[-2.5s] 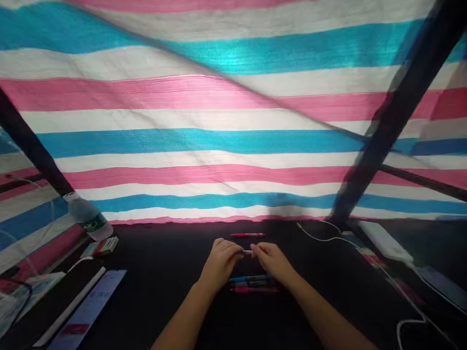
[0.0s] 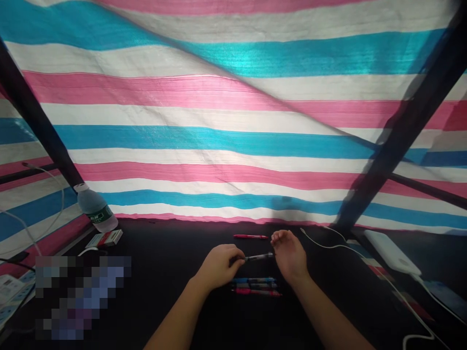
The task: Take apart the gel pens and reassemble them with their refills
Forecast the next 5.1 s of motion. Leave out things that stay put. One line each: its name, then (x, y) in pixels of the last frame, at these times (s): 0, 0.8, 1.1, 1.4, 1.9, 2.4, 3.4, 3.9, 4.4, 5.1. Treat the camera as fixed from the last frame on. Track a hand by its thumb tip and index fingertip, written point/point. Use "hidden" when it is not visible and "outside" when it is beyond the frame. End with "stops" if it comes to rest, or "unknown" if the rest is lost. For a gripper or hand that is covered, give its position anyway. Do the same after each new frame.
black gel pen: (258, 257) (256, 275) (257, 275) (252, 274) stops
pink gel pen: (250, 236) (250, 236) (250, 240) (250, 235) (252, 241) (250, 243) (249, 244) (249, 246) (248, 246) (237, 246)
left hand: (243, 262)/(247, 263) (258, 302)/(262, 279) (259, 303)/(263, 277) (243, 252)/(246, 244) (238, 245)/(242, 240) (240, 247)/(238, 238) (243, 247)/(242, 242) (243, 250)/(244, 250) (243, 249)/(247, 251) (239, 240)/(241, 244)
right hand: (287, 231)/(284, 238) (261, 246)/(258, 236) (260, 246)/(258, 246) (264, 237)/(263, 245) (266, 234)/(265, 248) (266, 237)/(264, 244) (264, 238)/(263, 245) (261, 240)/(259, 246) (261, 241)/(259, 246) (264, 241)/(259, 236)

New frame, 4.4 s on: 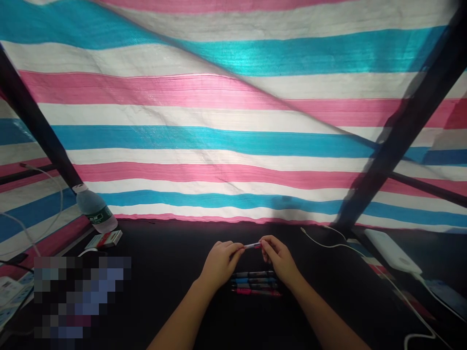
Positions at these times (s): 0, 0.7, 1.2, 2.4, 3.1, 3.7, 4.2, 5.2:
pink gel pen: (249, 246) (237, 247) (244, 250) hidden (232, 251) (229, 248) (231, 248) (228, 246)
pink pen upper barrel: hidden (259, 236) (254, 253) hidden (255, 248) (247, 248) (252, 246) (252, 246)
left hand: (243, 249)/(248, 251) (240, 241)/(241, 244) (249, 250)/(251, 252) unknown
right hand: (262, 241)/(259, 246) (264, 241)/(259, 236) (256, 258)/(258, 252) (264, 242)/(255, 242) (256, 250)/(256, 246) (272, 239)/(273, 239) (258, 244)/(259, 252) (258, 244)/(263, 254)

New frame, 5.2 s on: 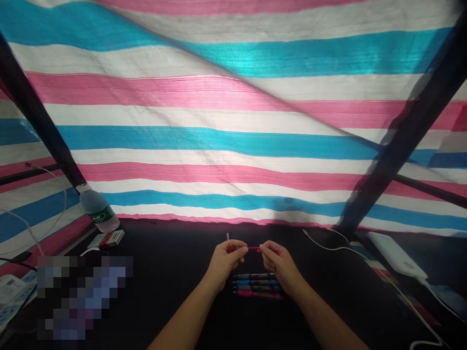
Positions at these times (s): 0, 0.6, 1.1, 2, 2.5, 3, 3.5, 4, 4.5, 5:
pink gel pen: (229, 247) (232, 249) (228, 247) (227, 247) (240, 253) (242, 255) (248, 251) (233, 234) (231, 241) (234, 246)
left hand: (248, 248)/(246, 247) (251, 251)/(249, 250) (247, 246)/(245, 245) (246, 246)/(245, 245) (245, 257)/(254, 243) (251, 258)/(247, 250) (252, 255)/(254, 249) (230, 235)/(228, 232) (238, 255)/(238, 239) (245, 245)/(245, 246)
right hand: (260, 245)/(265, 256) (255, 249)/(259, 260) (261, 246)/(252, 244) (259, 248)/(257, 248) (265, 245)/(269, 260) (256, 256)/(250, 255) (251, 262)/(248, 265) (252, 260)/(251, 264) (255, 258)/(250, 257) (254, 258)/(253, 262)

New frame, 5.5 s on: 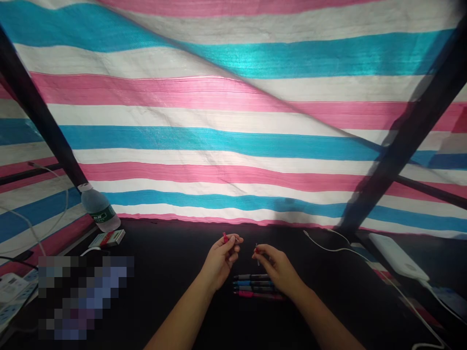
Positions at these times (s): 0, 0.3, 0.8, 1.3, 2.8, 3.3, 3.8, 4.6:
pink gel pen: (226, 239) (226, 239) (229, 240) (230, 242) (245, 256) (243, 242) stops
left hand: (237, 237)/(238, 237) (237, 237)/(239, 238) (240, 238)/(241, 240) (242, 239)/(243, 241) (244, 256)/(251, 251) (243, 248)/(249, 240) (242, 244)/(242, 242) (240, 247)/(243, 243)
right hand: (257, 254)/(253, 254) (257, 255)/(254, 254) (256, 256)/(254, 258) (256, 257)/(253, 258) (254, 258)/(253, 253) (262, 248)/(256, 240) (265, 245)/(258, 235) (261, 249)/(257, 243)

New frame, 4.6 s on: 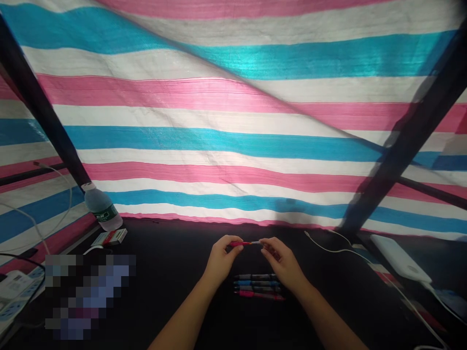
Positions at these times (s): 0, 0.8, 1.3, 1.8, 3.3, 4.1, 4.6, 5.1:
pink gel pen: (244, 243) (252, 257) (254, 259) (253, 257) (250, 254) (251, 254) (253, 257) (264, 244)
left hand: (241, 247)/(244, 243) (253, 260)/(257, 256) (254, 261)/(258, 259) (252, 259)/(255, 257) (251, 257)/(253, 255) (250, 257)/(254, 256) (252, 258)/(255, 255) (246, 253)/(249, 244)
right hand: (262, 249)/(258, 243) (260, 250)/(259, 261) (257, 253)/(259, 268) (259, 252)/(259, 265) (257, 256)/(255, 256) (255, 257)/(254, 255) (257, 251)/(259, 264) (286, 233)/(281, 237)

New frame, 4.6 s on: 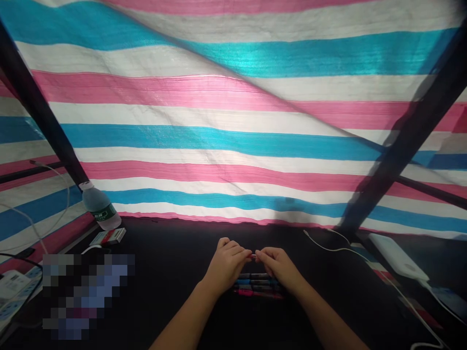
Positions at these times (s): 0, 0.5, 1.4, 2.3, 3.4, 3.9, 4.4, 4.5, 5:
black gel pen: (255, 276) (255, 276) (255, 276) (255, 276) (255, 276) (255, 276) (256, 274) (258, 273) (255, 253)
pink gel pen: (252, 256) (263, 243) (279, 247) (263, 256) (255, 268) (259, 267) (254, 267) (256, 266) (253, 249)
bunch of blue, black and pink gel pens: (258, 288) (258, 288) (258, 288) (258, 288) (258, 288) (258, 288) (257, 287) (259, 286) (254, 260)
left hand: (251, 257)/(254, 254) (245, 253)/(248, 243) (241, 255)/(245, 255) (256, 262)/(260, 259) (247, 262)/(247, 266) (247, 263)/(247, 260) (249, 296)/(243, 257) (250, 295)/(247, 259) (249, 266)/(246, 245)
right hand: (256, 250)/(258, 264) (285, 232)/(280, 236) (302, 232)/(306, 244) (284, 236)/(285, 252) (260, 248)/(261, 259) (269, 249)/(266, 254) (263, 301)/(267, 262) (262, 299)/(265, 263) (257, 268)/(258, 247)

